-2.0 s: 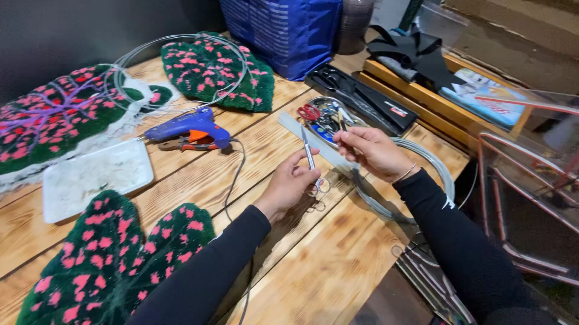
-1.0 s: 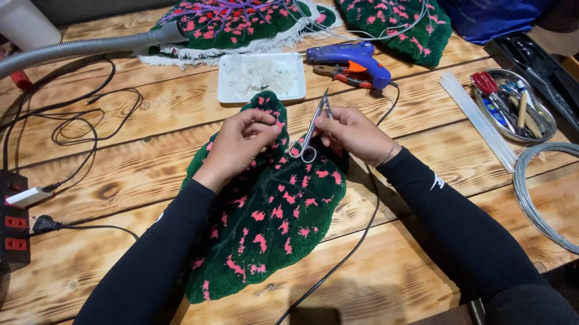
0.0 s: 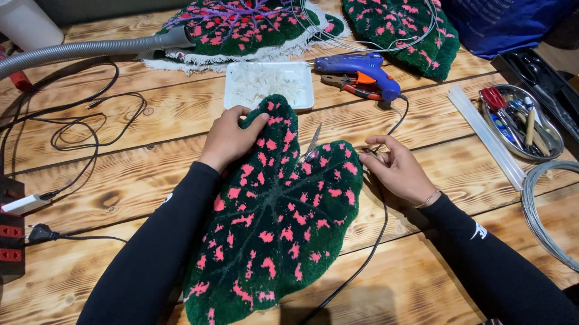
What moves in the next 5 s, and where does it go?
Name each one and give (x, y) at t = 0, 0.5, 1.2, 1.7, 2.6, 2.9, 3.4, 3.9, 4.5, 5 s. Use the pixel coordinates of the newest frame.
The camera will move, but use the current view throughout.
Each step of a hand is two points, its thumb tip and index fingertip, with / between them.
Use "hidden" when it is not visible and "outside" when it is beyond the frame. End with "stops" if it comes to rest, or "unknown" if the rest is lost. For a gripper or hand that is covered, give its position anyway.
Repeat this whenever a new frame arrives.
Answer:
small steel scissors: (310, 149) (310, 149) (343, 126) (337, 131) (331, 126) (318, 125) (325, 114) (333, 100) (345, 138) (328, 176)
metal tweezers: (372, 152) (342, 135) (318, 144) (300, 152) (270, 149) stops
green tufted leaf with pink spots: (270, 212) (269, 228) (266, 227) (262, 220) stops
left hand: (266, 118)/(250, 116) (275, 137)/(255, 139) (267, 137)/(248, 130) (263, 135)/(249, 130) (272, 164)/(273, 157) (272, 166)/(271, 164) (273, 168)/(270, 168) (272, 167)/(269, 167) (274, 165)/(273, 164) (274, 164)/(273, 163)
right hand: (364, 157)/(365, 147) (334, 136)/(331, 122) (351, 130)/(354, 117) (299, 160)/(302, 167) (321, 128)/(322, 118) (323, 138)/(315, 121) (321, 131)/(318, 117) (347, 89)/(338, 73) (358, 143)/(343, 152) (353, 200)/(351, 196)

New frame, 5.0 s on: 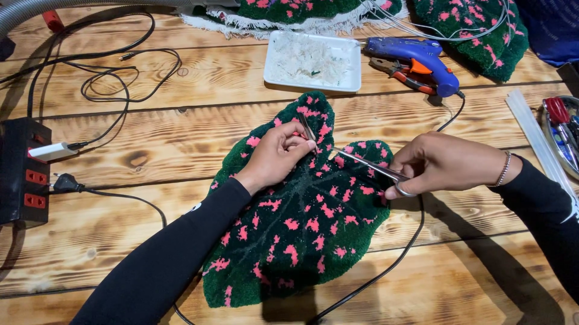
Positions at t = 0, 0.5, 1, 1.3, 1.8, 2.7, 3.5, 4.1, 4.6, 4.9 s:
small steel scissors: (373, 167) (367, 174) (360, 171) (358, 170) (357, 171) (364, 172) (383, 168) (415, 177) (395, 169) (394, 167)
metal tweezers: (308, 131) (311, 134) (310, 133) (310, 133) (310, 133) (306, 128) (294, 52) (363, 167) (378, 177) (381, 178)
left hand: (313, 145)/(311, 144) (316, 150)/(314, 148) (315, 149)/(313, 147) (315, 149)/(313, 147) (315, 149)/(311, 149) (312, 143)/(311, 142) (298, 63)/(294, 62) (367, 182)/(366, 175) (380, 190)/(378, 183) (383, 191)/(379, 184)
right hand: (395, 196)/(392, 192) (388, 202)/(385, 195) (382, 196)/(389, 187) (381, 195)/(382, 188) (376, 197)/(379, 186) (383, 202)/(390, 190) (397, 201)/(415, 188) (438, 200)/(435, 188) (414, 196)/(411, 177) (413, 196)/(409, 174)

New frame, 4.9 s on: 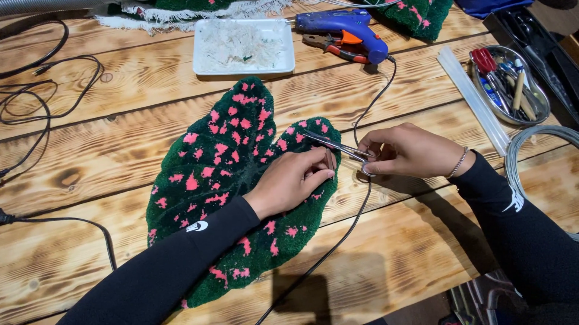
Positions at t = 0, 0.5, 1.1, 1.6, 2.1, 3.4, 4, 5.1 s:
small steel scissors: (341, 148) (347, 141) (349, 140) (348, 141) (346, 140) (348, 135) (348, 134) (324, 123)
metal tweezers: (329, 161) (305, 133) (240, 38) (234, 54) (210, 57) (314, 146) (310, 141) (288, 139)
left hand: (333, 174)/(328, 167) (313, 146)/(314, 141) (247, 50)/(242, 48) (241, 66)/(236, 61) (219, 67)/(213, 63) (320, 157)/(318, 151) (317, 152)/(314, 149) (294, 150)/(293, 145)
right hand: (362, 174)/(359, 153) (368, 169)/(364, 151) (367, 168)/(366, 153) (368, 170)/(364, 155) (368, 169)/(365, 154) (369, 164)/(365, 149) (371, 163)/(366, 147) (338, 151)/(332, 137)

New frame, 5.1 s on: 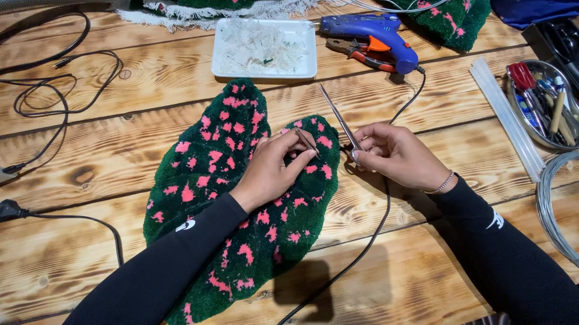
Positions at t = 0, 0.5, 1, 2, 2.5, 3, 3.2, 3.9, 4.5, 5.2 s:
small steel scissors: (345, 127) (353, 129) (355, 127) (368, 150) (358, 170) (356, 171) (356, 171) (353, 174) (365, 170) (370, 172)
metal tweezers: (307, 142) (305, 143) (306, 142) (303, 139) (302, 137) (301, 137) (301, 136) (301, 136) (277, 87) (251, 58)
left hand: (312, 153)/(311, 148) (313, 156)/(310, 151) (313, 153)/(311, 147) (312, 149)/(309, 146) (311, 147)/(308, 146) (310, 148)/(308, 146) (310, 148)/(307, 146) (309, 148)/(307, 147) (289, 97)/(287, 92) (259, 67)/(255, 63)
right hand: (357, 158)/(351, 143) (366, 158)/(362, 145) (369, 158)/(364, 144) (392, 181)/(388, 168) (383, 196)/(392, 183) (377, 196)/(387, 186) (376, 196)/(385, 186) (374, 200)/(380, 185) (388, 199)/(393, 180) (387, 201)/(397, 183)

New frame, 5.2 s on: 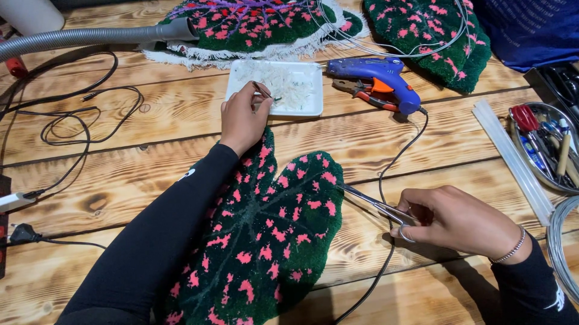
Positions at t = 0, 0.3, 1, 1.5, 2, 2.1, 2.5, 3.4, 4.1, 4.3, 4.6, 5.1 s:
small steel scissors: (376, 204) (375, 205) (370, 201) (371, 201) (369, 203) (367, 203) (358, 205) (357, 207) (366, 208) (365, 208) (365, 207) (357, 203)
metal tweezers: (262, 92) (258, 96) (313, 167) (314, 170) (311, 167) (311, 167) (308, 164) (309, 163) (255, 82) (254, 83) (248, 87) (269, 152)
left hand: (270, 101)/(266, 97) (264, 104)/(259, 99) (318, 178)/(315, 172) (318, 183)/(318, 175) (318, 179)/(314, 175) (317, 178)/(314, 175) (316, 176)/(313, 174) (317, 176)/(313, 174) (264, 93)/(261, 91) (263, 95)/(259, 92) (254, 95)/(251, 92) (274, 163)/(273, 159)
right hand: (394, 234)/(404, 216) (394, 235)/(403, 216) (390, 234)/(397, 213) (393, 233)/(401, 213) (386, 237)/(399, 216) (382, 236)/(395, 215) (377, 235)/(385, 218) (376, 233)/(381, 220) (377, 240)/(396, 219) (380, 239)/(393, 219) (378, 239)/(394, 219) (374, 232)/(384, 214)

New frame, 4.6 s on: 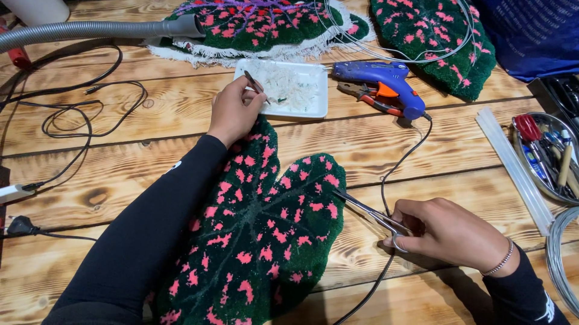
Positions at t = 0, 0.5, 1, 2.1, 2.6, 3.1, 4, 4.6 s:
small steel scissors: (371, 212) (363, 207) (359, 211) (353, 206) (326, 218) (318, 227) stops
metal tweezers: (256, 87) (276, 153) (279, 166) (261, 82) (257, 74) (321, 141) (313, 174) (311, 177)
left hand: (262, 95)/(258, 92) (281, 165)/(280, 160) (283, 178)/(283, 171) (267, 91)/(266, 85) (264, 84)/(263, 77) (304, 161)/(309, 153) (285, 180)/(283, 170) (287, 185)/(283, 172)
right hand: (384, 244)/(399, 225) (380, 238)/(389, 220) (377, 240)/(385, 224) (367, 237)/(378, 220) (357, 239)/(346, 218) (312, 154)/(306, 138) (303, 184)/(301, 177) (302, 186)/(300, 177)

